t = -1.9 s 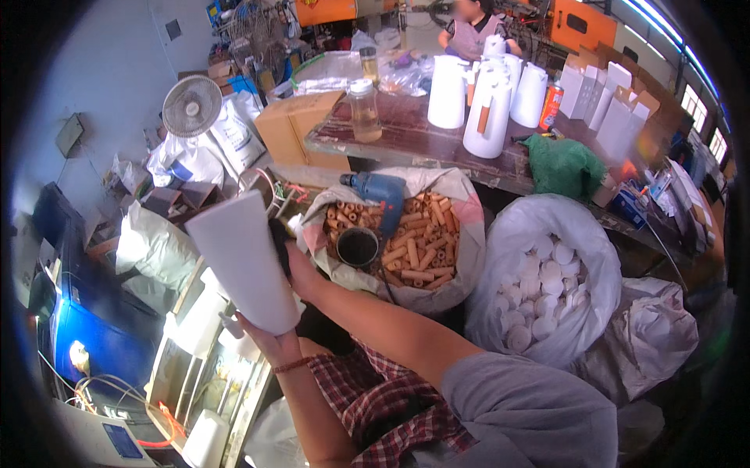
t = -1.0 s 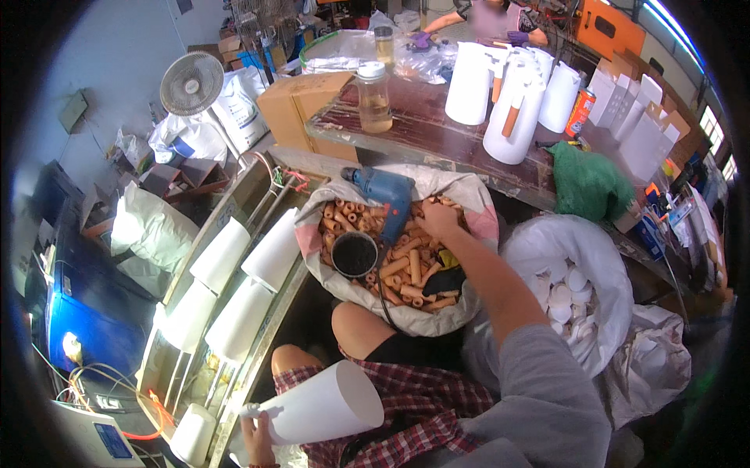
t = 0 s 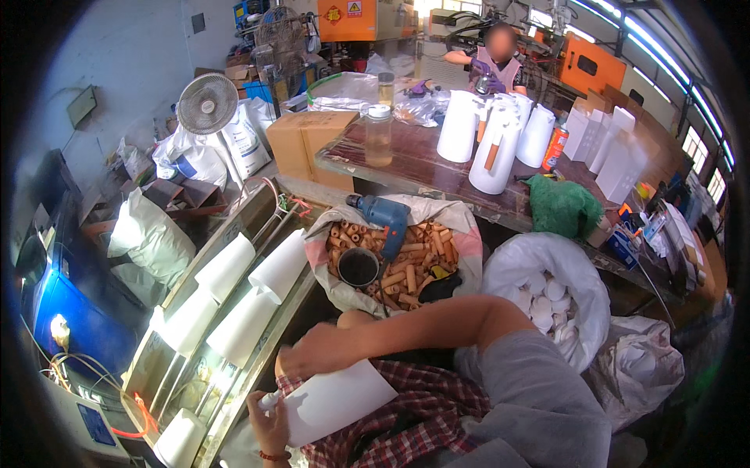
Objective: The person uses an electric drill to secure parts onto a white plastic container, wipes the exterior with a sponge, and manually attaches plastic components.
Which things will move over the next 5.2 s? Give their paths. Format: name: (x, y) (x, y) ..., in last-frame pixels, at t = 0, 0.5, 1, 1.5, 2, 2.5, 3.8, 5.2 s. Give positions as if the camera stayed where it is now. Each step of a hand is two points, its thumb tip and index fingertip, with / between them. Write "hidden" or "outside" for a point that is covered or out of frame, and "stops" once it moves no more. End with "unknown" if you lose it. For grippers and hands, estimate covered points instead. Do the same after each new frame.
white plastic jug: (334, 401) (340, 409) (349, 404) (350, 407) (352, 406) (349, 404) (339, 407) (267, 298)
left hand: (280, 403)/(267, 398) (282, 411)/(269, 406) (291, 416)/(276, 409) (294, 421)/(280, 414) (294, 422)/(280, 415) (290, 418)/(279, 409) (295, 415)/(284, 402) (264, 339)/(271, 335)
right hand: (297, 373)/(298, 359) (290, 404)/(290, 391) (298, 408)/(286, 393) (298, 415)/(289, 399) (301, 410)/(284, 399) (296, 402)/(286, 395) (357, 355)/(349, 347) (437, 304)/(442, 256)

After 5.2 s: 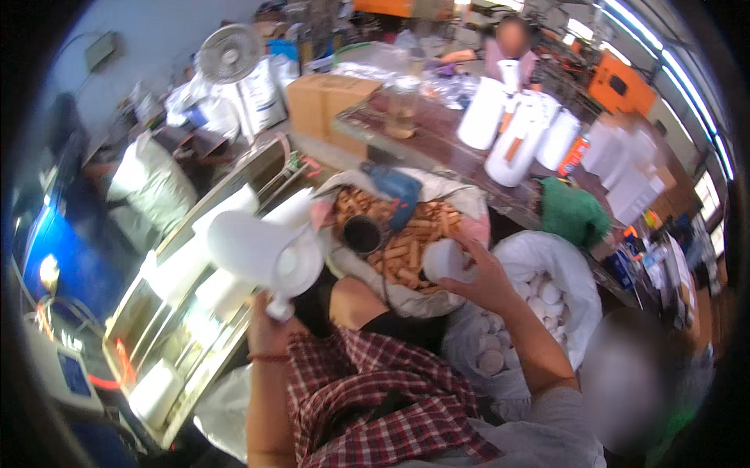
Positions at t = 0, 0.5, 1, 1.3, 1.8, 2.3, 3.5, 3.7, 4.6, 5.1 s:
white plastic jug: (264, 252) (278, 248) (265, 247) (270, 249) (247, 248) (247, 262) (320, 375) stops
blue electric drill: (396, 188) (396, 188) (396, 188) (396, 188) (396, 188) (396, 188) (395, 186) (392, 185) (411, 237) (359, 311)
wooden handle: hidden (277, 300) (270, 303) (269, 303) (253, 304) (252, 326) (284, 357) stops
white plastic lid: (445, 261) (327, 258) (325, 250) (323, 248) (321, 256) hidden hidden hidden hidden hidden
left hand: (255, 294)/(263, 291) (284, 288)/(294, 283) (278, 290)/(287, 282) (277, 288)/(287, 282) (265, 291)/(266, 284) (271, 316)/(269, 320) (357, 242)/(358, 234) (358, 239)/(359, 234) (280, 264)/(281, 260) (246, 329)/(248, 329)
right hand: (440, 283)/(453, 235) (327, 286)/(324, 229) (333, 280)/(324, 229) (338, 273)/(309, 239) (328, 268)/(332, 208) (328, 293)/(328, 269) (405, 197)/(400, 204) (401, 192)/(394, 201) (438, 251)/(431, 259) (398, 317)/(390, 320)

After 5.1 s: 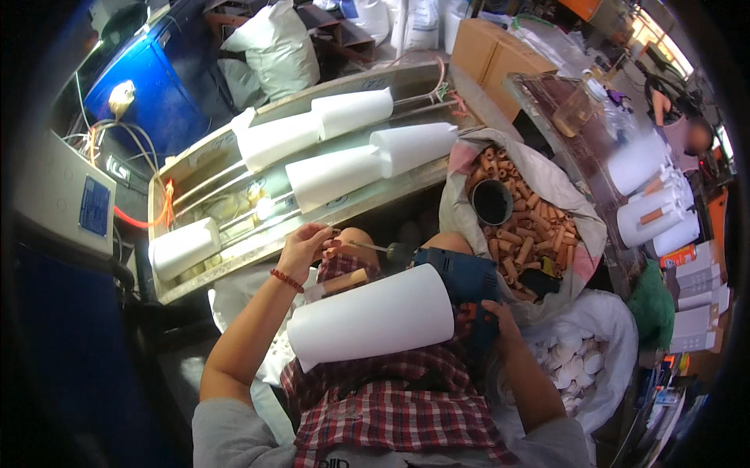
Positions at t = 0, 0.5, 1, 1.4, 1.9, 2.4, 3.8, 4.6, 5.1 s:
white plastic jug: (370, 317) (370, 317) (370, 317) (370, 317) (370, 317) (370, 317) (330, 318) (337, 323) (354, 323)
wooden handle: (345, 281) (345, 281) (345, 281) (345, 281) (345, 281) (345, 281) (311, 263) (325, 267) (338, 271)
left hand: (327, 231)/(328, 231) (336, 233)/(338, 231) (337, 236)/(337, 233) (335, 233)/(335, 229) (335, 232)/(332, 220) (331, 231)/(326, 215) (310, 266)/(308, 260) (324, 272)/(325, 261) (338, 279)/(335, 269)
right hand: (484, 304)/(471, 301) (491, 301)/(470, 303) (479, 303)/(462, 302) (473, 301)/(459, 299) (477, 294)/(460, 293) (477, 294)/(458, 292) (499, 297)/(478, 299) (498, 300)/(478, 295) (492, 303)/(478, 282)

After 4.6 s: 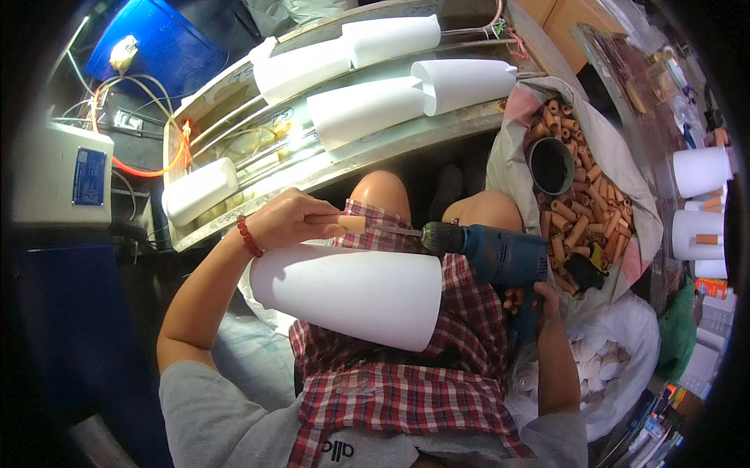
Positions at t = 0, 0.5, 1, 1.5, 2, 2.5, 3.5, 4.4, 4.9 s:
white plastic jug: (348, 295) (367, 301) (370, 323) (394, 331) (446, 295) (424, 286) (705, 244) (703, 216) (703, 216)
blue electric drill: (502, 255) (500, 256) (510, 265) (622, 189) (605, 160) stops
wooden handle: (342, 223) (362, 231) (350, 254) (370, 280) (394, 309) (566, 302) (706, 266) (709, 222) (709, 222)
left hand: (338, 233)/(341, 219) (352, 244)/(350, 231) (346, 275)/(341, 250) (374, 319)/(338, 302) (399, 330)/(386, 303) (310, 264)/(313, 232) (356, 206)/(366, 217) (208, 266)/(202, 265) (252, 334)/(242, 336)
right hand: (536, 285)/(516, 271) (530, 290)/(518, 259) (538, 306)/(528, 270) (625, 228)/(611, 216) (608, 182)/(605, 179) (360, 318)/(359, 294) (705, 242)/(695, 245) (677, 206)/(677, 204) unknown

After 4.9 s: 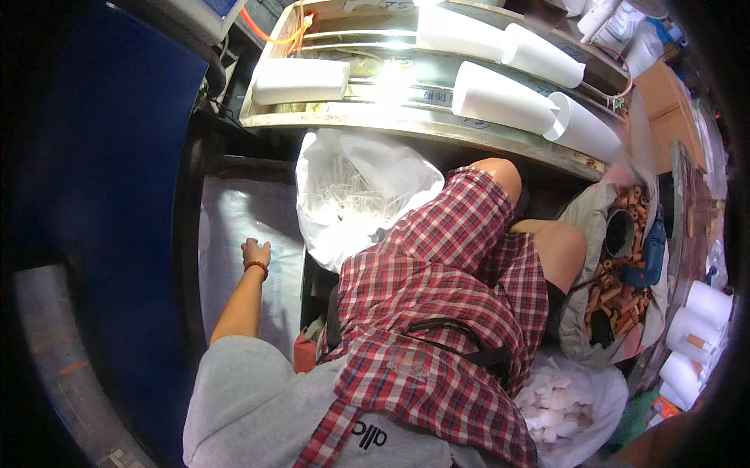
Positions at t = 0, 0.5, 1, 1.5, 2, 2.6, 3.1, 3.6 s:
white plastic jug: hidden (249, 219) (248, 227) (247, 214) (364, 216) (365, 229) (388, 69) (403, 75)
left hand: (267, 243)/(254, 240) (285, 233)/(286, 224) (272, 230)/(268, 228) (207, 246)/(223, 242) (296, 172)/(320, 181) (316, 194)/(340, 201) (312, 67)/(324, 65) (348, 62)/(362, 73)

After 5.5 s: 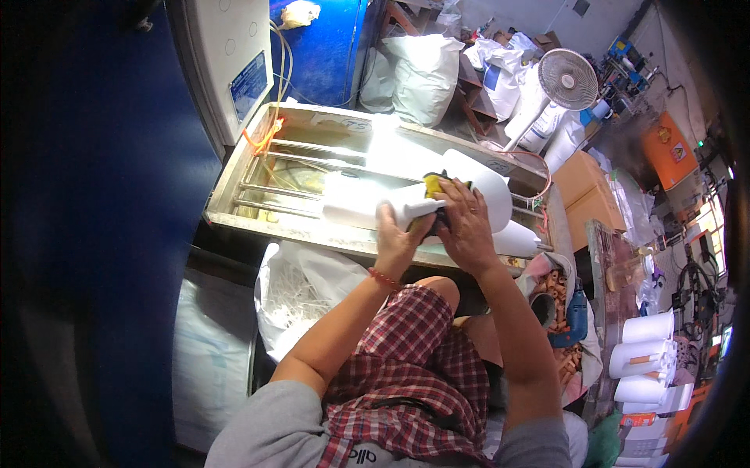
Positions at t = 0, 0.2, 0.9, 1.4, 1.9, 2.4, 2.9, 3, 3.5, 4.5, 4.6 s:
yellow and black sponge cloth: (437, 199) (430, 188) (403, 200) (468, 218) (470, 312) (528, 392) (525, 389) (525, 389) hidden hidden hidden
white plastic jug: (451, 201) (417, 207) (399, 217) (432, 228) (419, 282) (431, 354) (453, 357) (457, 355) (467, 352) (457, 359) (458, 359)
wooden handle: hidden hidden hidden hidden hidden hidden hidden (547, 360) (512, 332) (452, 323) (452, 325)
left hand: (431, 217)/(407, 202) (411, 222)/(380, 203) (360, 219)/(351, 207) (347, 214)/(361, 201) (333, 235)/(358, 238) (374, 308)/(369, 297) (393, 325)/(393, 289) (397, 327)/(402, 295) (419, 323)/(421, 300) (427, 328)/(427, 301) (426, 331)/(426, 302)
right hand: (444, 223)/(442, 193) (447, 195)/(450, 172) (421, 218)/(428, 191) (485, 244)/(500, 226) (492, 331)/(492, 327) (537, 404)/(545, 396) (536, 358)/(540, 362) (542, 358)/(547, 358) (510, 338)/(508, 325) (459, 336)/(461, 314) (455, 339)/(457, 316)

